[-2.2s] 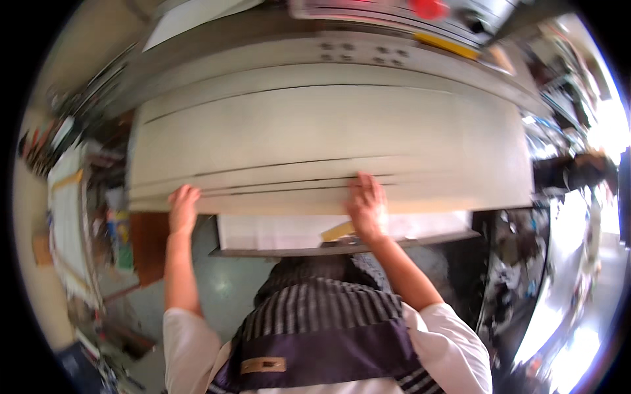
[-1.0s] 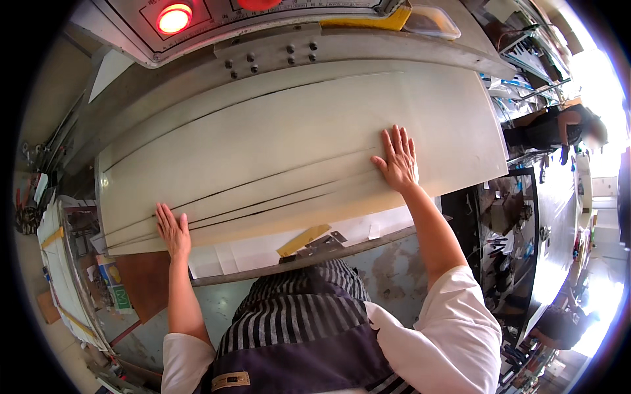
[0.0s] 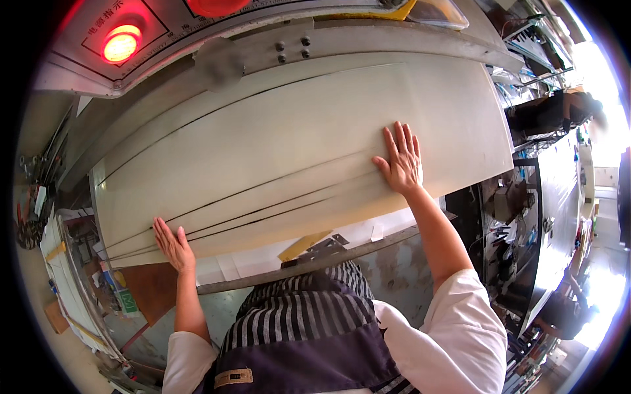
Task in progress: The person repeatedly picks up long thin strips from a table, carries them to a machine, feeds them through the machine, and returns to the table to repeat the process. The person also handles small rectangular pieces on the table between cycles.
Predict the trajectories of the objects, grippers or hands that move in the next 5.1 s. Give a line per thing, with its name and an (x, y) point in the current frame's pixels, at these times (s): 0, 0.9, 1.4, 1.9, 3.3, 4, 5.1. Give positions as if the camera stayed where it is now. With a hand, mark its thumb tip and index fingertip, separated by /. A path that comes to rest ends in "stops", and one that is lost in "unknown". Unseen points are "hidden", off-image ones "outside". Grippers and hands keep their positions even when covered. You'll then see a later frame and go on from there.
long thin dark rod: (246, 188) (236, 191) (225, 197) (234, 192) (227, 199) (227, 201) (212, 206)
long thin dark rod: (256, 210) (245, 209) (238, 212) (241, 212) (234, 215) (238, 214) (227, 213)
long thin dark rod: (258, 220) (248, 217) (243, 218) (246, 219) (238, 221) (242, 219) (231, 217)
left hand: (179, 227)/(158, 217) (180, 223)/(160, 212) (188, 222)/(167, 212) (166, 233)/(150, 221) (160, 235)/(148, 221) (178, 242)/(162, 224) (181, 238)/(165, 225)
right hand: (373, 157)/(388, 127) (341, 124)/(354, 98) unknown

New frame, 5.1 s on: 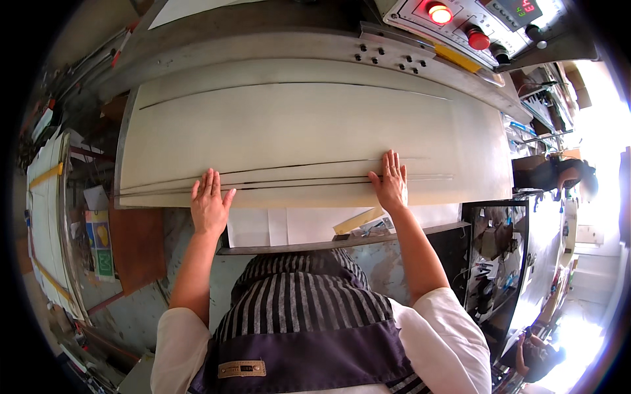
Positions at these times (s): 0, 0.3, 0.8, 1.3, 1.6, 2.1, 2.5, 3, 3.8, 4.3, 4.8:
long thin dark rod: (278, 166) (276, 168) (292, 165) (298, 164) (266, 167) (217, 173) (227, 173) (96, 207) (47, 239) (31, 211) hidden
long thin dark rod: (281, 180) (281, 178) (288, 177) (290, 181) (272, 180) (179, 193) stops
long thin dark rod: (281, 186) (281, 185) (288, 185) (290, 189) (273, 187) (180, 201) stops
left hand: (231, 190)/(215, 172) (230, 188)/(215, 170) (227, 189)/(213, 171) (226, 190)/(213, 173) (212, 180)/(203, 167) (147, 194)/(145, 185) (146, 178)/(143, 177) (101, 184)/(104, 178) (59, 274)/(58, 270) (65, 206)/(61, 197) (236, 310)/(251, 306)

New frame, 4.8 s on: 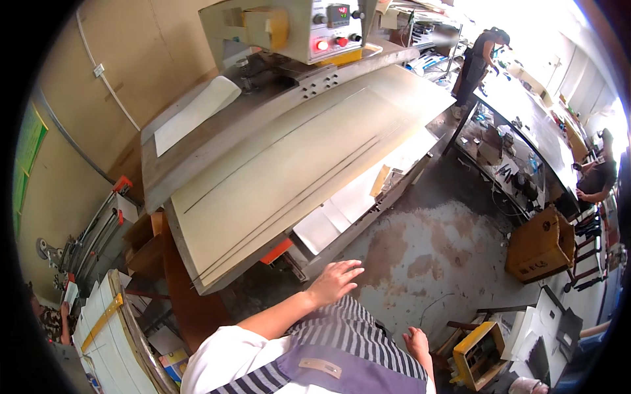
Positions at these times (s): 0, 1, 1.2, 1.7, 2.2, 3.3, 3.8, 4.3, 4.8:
thin rod with tapered black strip attached: hidden hidden hidden hidden hidden (516, 102) (531, 92) (530, 83) (502, 54)
left hand: (354, 285)/(362, 269) (477, 195)/(482, 191) (459, 179)/(459, 176) (435, 174)/(431, 173) (502, 146)/(500, 145) (513, 114)/(511, 113) (518, 101)/(517, 101) (514, 102)/(515, 101) (520, 129)/(520, 127)
right hand: (403, 335)/(408, 328) (422, 318)/(422, 320) (473, 268)/(471, 271) (504, 220)/(503, 225) (529, 194)/(530, 196) unknown

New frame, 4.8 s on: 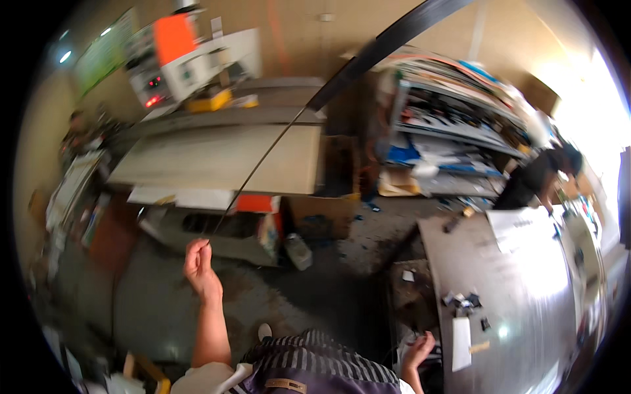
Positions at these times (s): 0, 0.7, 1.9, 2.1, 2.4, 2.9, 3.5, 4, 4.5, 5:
thin rod with tapered black strip attached: (309, 106) (98, 123) (163, 150) (176, 147) (188, 147) (184, 152) (171, 141) (176, 145) (185, 154) (184, 150)
left hand: (206, 247)/(205, 244) (80, 233)/(80, 230) (131, 159)/(131, 159) (143, 156)/(143, 156) (153, 151)/(153, 150) (148, 149)/(148, 149) (168, 166)/(172, 157) (167, 151)/(168, 145) (158, 151)/(158, 150) (157, 147)/(158, 146)
right hand: (419, 340)/(426, 335) (204, 236)/(205, 228) (172, 174)/(177, 171) stops

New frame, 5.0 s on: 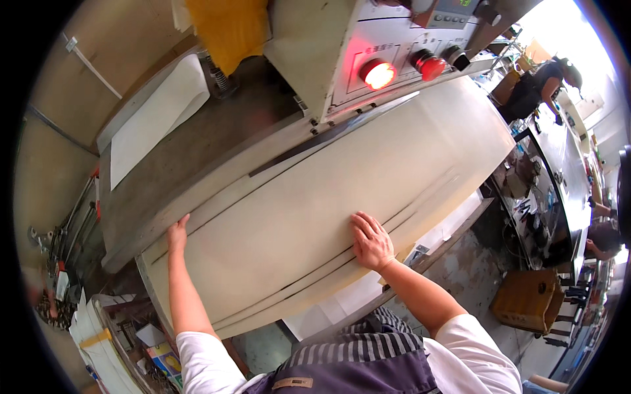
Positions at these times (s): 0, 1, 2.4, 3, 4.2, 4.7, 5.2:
long thin dark rod: (271, 179) (271, 179) (332, 207) (297, 236) hidden hidden (561, 263)
left hand: (187, 214)/(183, 210) (213, 208)/(206, 200) (268, 261)/(234, 242) (271, 260)/(239, 241) (544, 305)/(551, 297) (461, 266)/(464, 253) (480, 211)/(477, 204)
right hand: (358, 239)/(354, 225) (362, 239)/(356, 223) (466, 55)/(463, 16) (385, 303)/(377, 294) (491, 313)/(489, 307) (544, 305)/(543, 298) (546, 281)/(543, 279)

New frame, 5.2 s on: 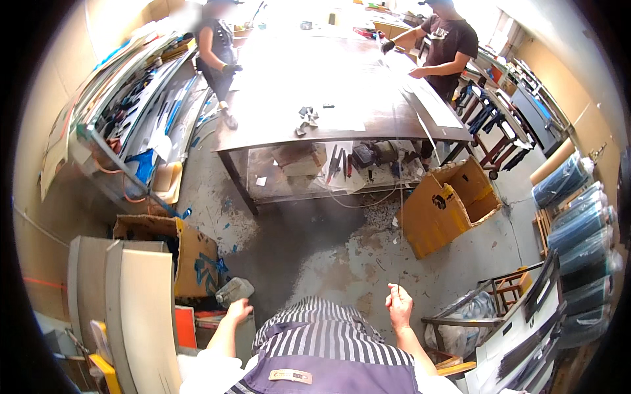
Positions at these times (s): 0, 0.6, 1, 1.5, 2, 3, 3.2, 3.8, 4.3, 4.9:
long thin dark rod: (401, 222) (379, 150) (374, 125) (370, 107) (369, 95) (369, 95) (369, 95) (369, 111) stops
small black patch with white backing: (300, 132) (300, 132) (300, 132) (292, 139) (353, 100) (378, 104) (379, 108) (374, 121) (372, 125) (376, 117)
left hand: (253, 309)/(248, 302) (327, 223)/(325, 216) (313, 177)/(310, 174) (289, 143)/(282, 148) (349, 113)/(355, 103) (373, 118)/(369, 119) (372, 122)/(368, 123) (369, 130)/(366, 134) (370, 131)/(365, 136) (373, 122)/(370, 126)
right hand: (393, 287)/(387, 286) (393, 197)/(392, 197) (394, 173)/(399, 162) (384, 150)/(387, 142) (354, 117)/(354, 112) (375, 117)/(374, 116) (377, 120)/(377, 120) (387, 160)/(389, 160) (404, 177)/(406, 173) (399, 152)/(400, 147)

